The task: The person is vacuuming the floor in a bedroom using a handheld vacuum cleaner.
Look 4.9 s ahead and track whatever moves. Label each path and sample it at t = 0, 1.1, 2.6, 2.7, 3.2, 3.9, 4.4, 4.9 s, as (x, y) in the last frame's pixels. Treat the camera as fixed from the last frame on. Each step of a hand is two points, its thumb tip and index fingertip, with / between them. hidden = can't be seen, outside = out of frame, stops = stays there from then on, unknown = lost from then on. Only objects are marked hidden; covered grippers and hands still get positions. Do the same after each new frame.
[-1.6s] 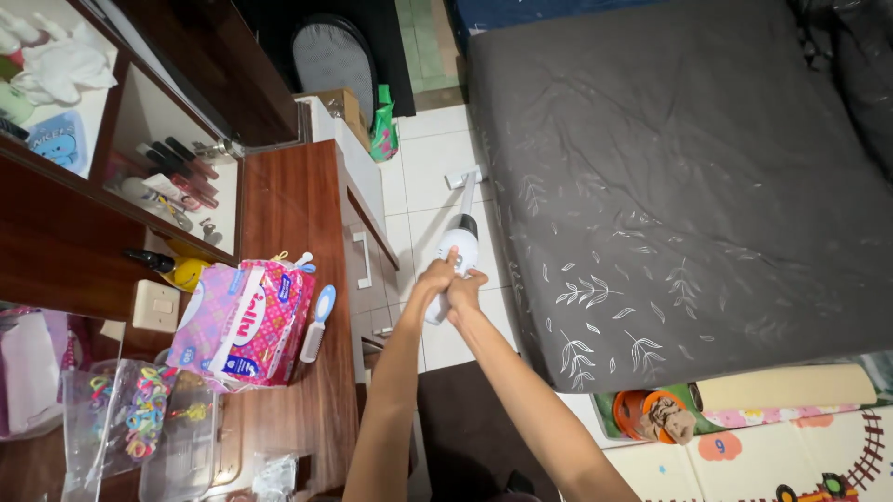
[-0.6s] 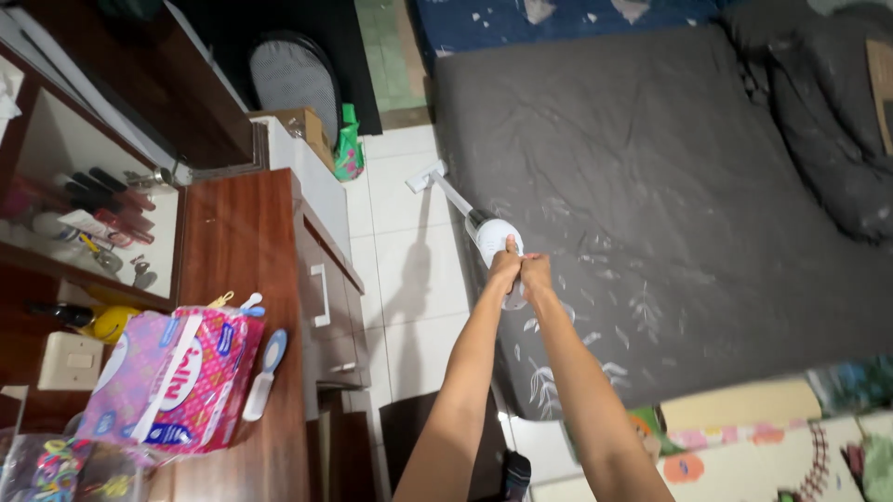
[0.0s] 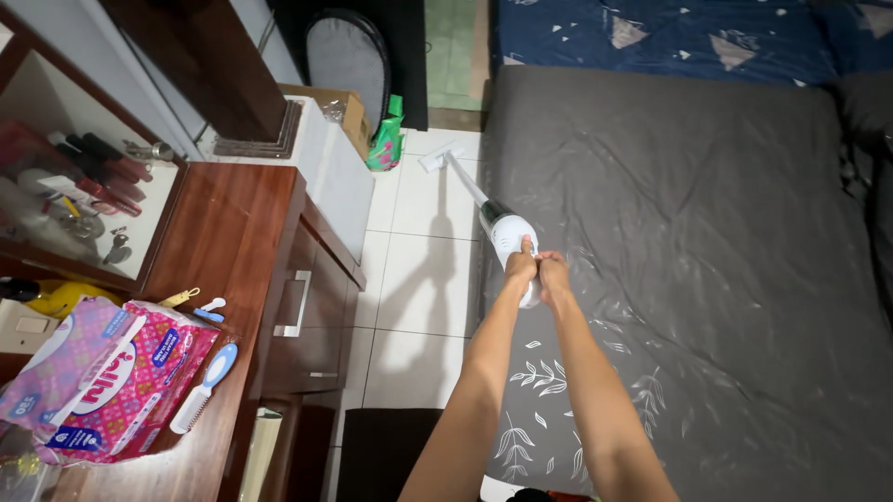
white handheld stick vacuum cleaner: (504, 227) (450, 180) (441, 225) (444, 236) (454, 260) (468, 259) (506, 258) (522, 238)
left hand: (526, 231)/(539, 261) (458, 187)/(456, 211) (451, 237)/(448, 258) (455, 247)/(457, 270) (470, 274)/(473, 299) (498, 280)/(492, 303) (549, 283)/(549, 300) (570, 251)/(576, 267)
right hand: (541, 260)/(536, 254) (467, 213)/(469, 209) (458, 261)/(462, 256) (466, 272)/(468, 266) (482, 297)/(484, 292) (500, 284)/(506, 280) (556, 279)/(552, 274) (576, 245)/(574, 239)

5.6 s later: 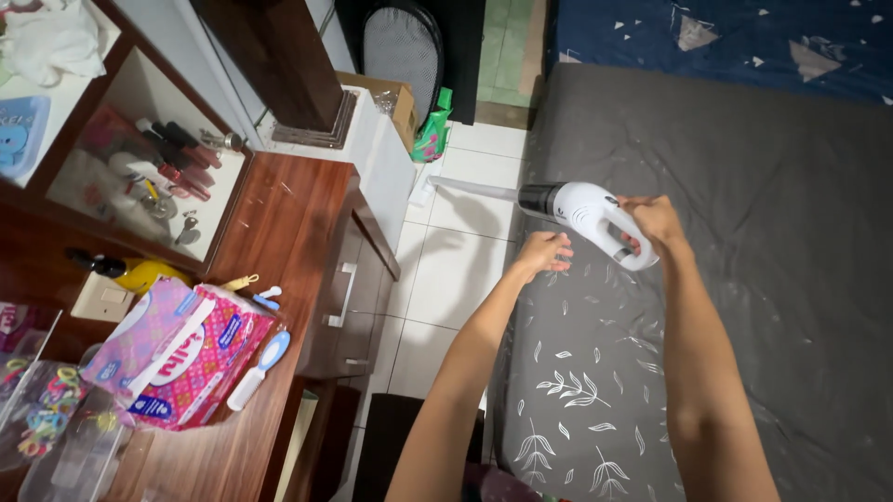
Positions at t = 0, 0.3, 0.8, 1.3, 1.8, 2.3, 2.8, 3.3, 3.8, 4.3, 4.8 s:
white handheld stick vacuum cleaner: (561, 204) (572, 164) (547, 162) (544, 197) (514, 235) (471, 281) (499, 307) (538, 359) (485, 400) (445, 372) (486, 412)
left hand: (565, 231)/(570, 241) (586, 178)/(587, 173) (603, 177)/(623, 133) (588, 215)/(609, 190) (561, 255)/(581, 239) (519, 304)/(545, 285) (545, 335)/(577, 320) (580, 396)/(621, 382) (508, 447)/(544, 428) (441, 424)/(438, 420) (492, 469)/(479, 444)
right hand: (628, 203)/(618, 197) (641, 154)/(631, 153) (606, 164)/(607, 150) (600, 210)/(596, 206) (571, 253)/(569, 247) (525, 314)/(531, 299) (554, 351)/(565, 333) (592, 422)/(604, 396) (520, 436)/(539, 427) (469, 406)/(487, 408) (510, 464)/(508, 482)

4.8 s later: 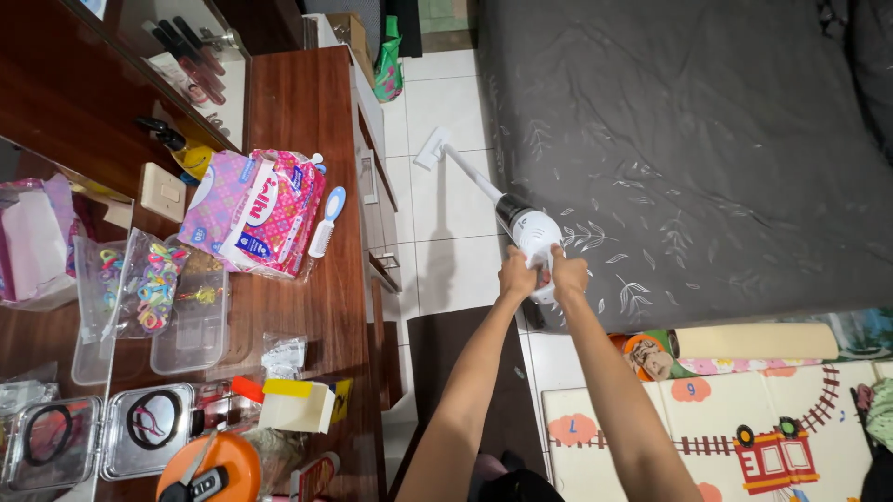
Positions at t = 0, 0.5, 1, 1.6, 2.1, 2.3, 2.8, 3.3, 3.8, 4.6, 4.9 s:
white handheld stick vacuum cleaner: (522, 222) (519, 232) (532, 243) (532, 220) (529, 241) (526, 255) (510, 298) (495, 318) (488, 279) (476, 295) (472, 284)
left hand: (537, 266)/(522, 254) (540, 280)/(539, 283) (547, 289)/(550, 299) (570, 267)/(575, 277) (562, 292)/(570, 299) (555, 304)/(564, 314) (536, 341)/(550, 353) (519, 367)/(534, 376) (493, 339)/(501, 336) (492, 320)/(498, 337) (481, 301)/(489, 315)
right hand: (552, 243)/(553, 264) (545, 277)/(561, 271) (561, 283)/(570, 283) (571, 261)/(575, 251) (567, 285)/(573, 276) (561, 302)/(563, 301) (524, 348)/(544, 341) (505, 369)/(524, 369) (493, 323)/(515, 320) (490, 332)/(515, 323) (479, 340)/(497, 307)

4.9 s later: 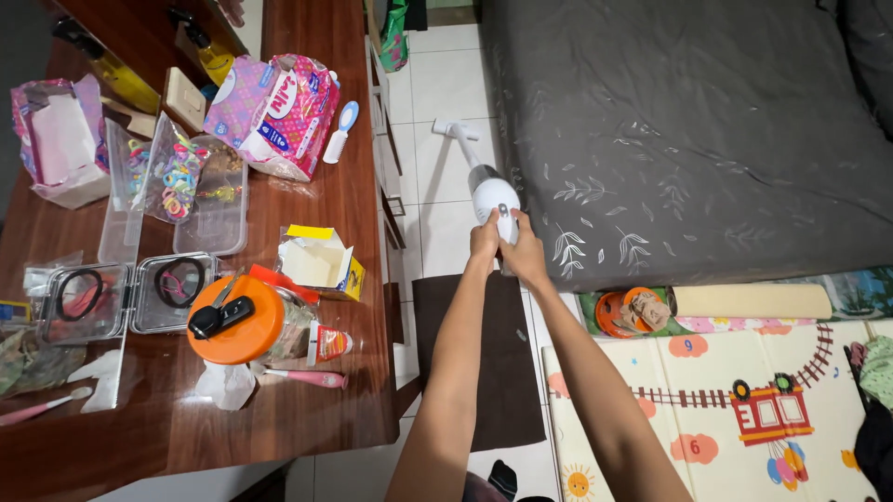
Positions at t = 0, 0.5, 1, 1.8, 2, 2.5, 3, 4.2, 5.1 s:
white handheld stick vacuum cleaner: (490, 191) (495, 175) (496, 209) (498, 283) (496, 289) (510, 268) (525, 281) (534, 243) (488, 265)
left hand: (498, 210)/(504, 229) (506, 220)/(502, 215) (520, 241)/(503, 233) (522, 315)/(530, 325) (519, 321)/(531, 326) (514, 319)/(528, 325) (546, 335)/(557, 343) (580, 324)/(566, 310) (506, 295)/(505, 298)
right hand: (498, 236)/(514, 208) (506, 221)/(517, 189) (516, 250)/(522, 222) (516, 329)/(530, 297) (515, 334)/(530, 302) (523, 319)/(540, 283) (558, 332)/(573, 290) (546, 290)/(559, 252) (503, 300)/(512, 276)

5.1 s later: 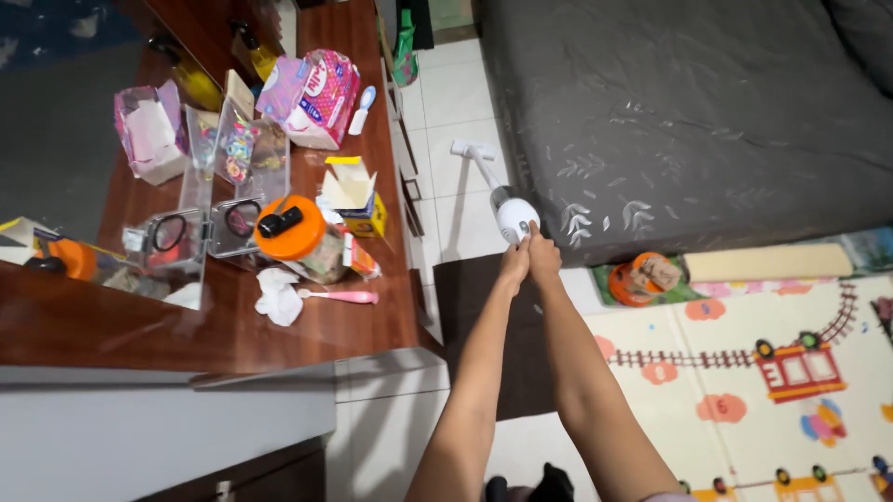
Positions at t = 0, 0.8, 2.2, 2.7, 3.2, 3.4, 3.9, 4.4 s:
white handheld stick vacuum cleaner: (509, 208) (516, 267) (527, 321) (545, 372) (550, 360) (551, 368) (556, 366) (564, 374)
left hand: (527, 231)/(527, 239) (534, 293)/(541, 307) (549, 355)/(556, 367) (581, 412)/(586, 434) (574, 401)/(585, 413) (579, 415)/(588, 427) (586, 415)/(594, 428) (598, 423)/(611, 440)
right hand: (525, 239)/(532, 219) (531, 311)/(542, 282) (544, 384)/(556, 341) (570, 437)/(586, 395) (566, 418)/(584, 382) (570, 428)/(589, 388) (579, 427)/(595, 389) (587, 424)/(612, 385)

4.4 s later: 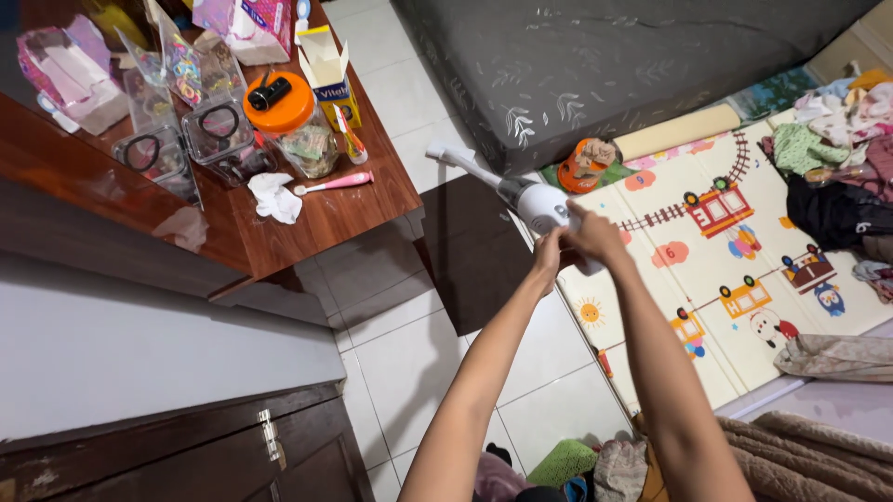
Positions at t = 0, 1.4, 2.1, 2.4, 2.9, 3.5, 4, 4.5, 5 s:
white handheld stick vacuum cleaner: (529, 199) (539, 187) (473, 175) (483, 186) (488, 226) (529, 274) (529, 278) (560, 345) (569, 393)
left hand: (564, 224)/(577, 235) (576, 202)/(579, 204) (497, 193)/(510, 199) (508, 199)/(518, 205) (521, 239)/(516, 257) (571, 291)/(570, 302) (572, 309)/(567, 320) (615, 395)/(602, 413) (618, 442)/(607, 460)
right hand: (557, 232)/(569, 199) (585, 221)/(573, 184) (498, 210)/(494, 176) (523, 227)/(508, 185) (515, 269)/(534, 268) (560, 321)/(571, 317) (561, 325)/(567, 325) (597, 407)/(606, 395) (606, 463)/(612, 456)

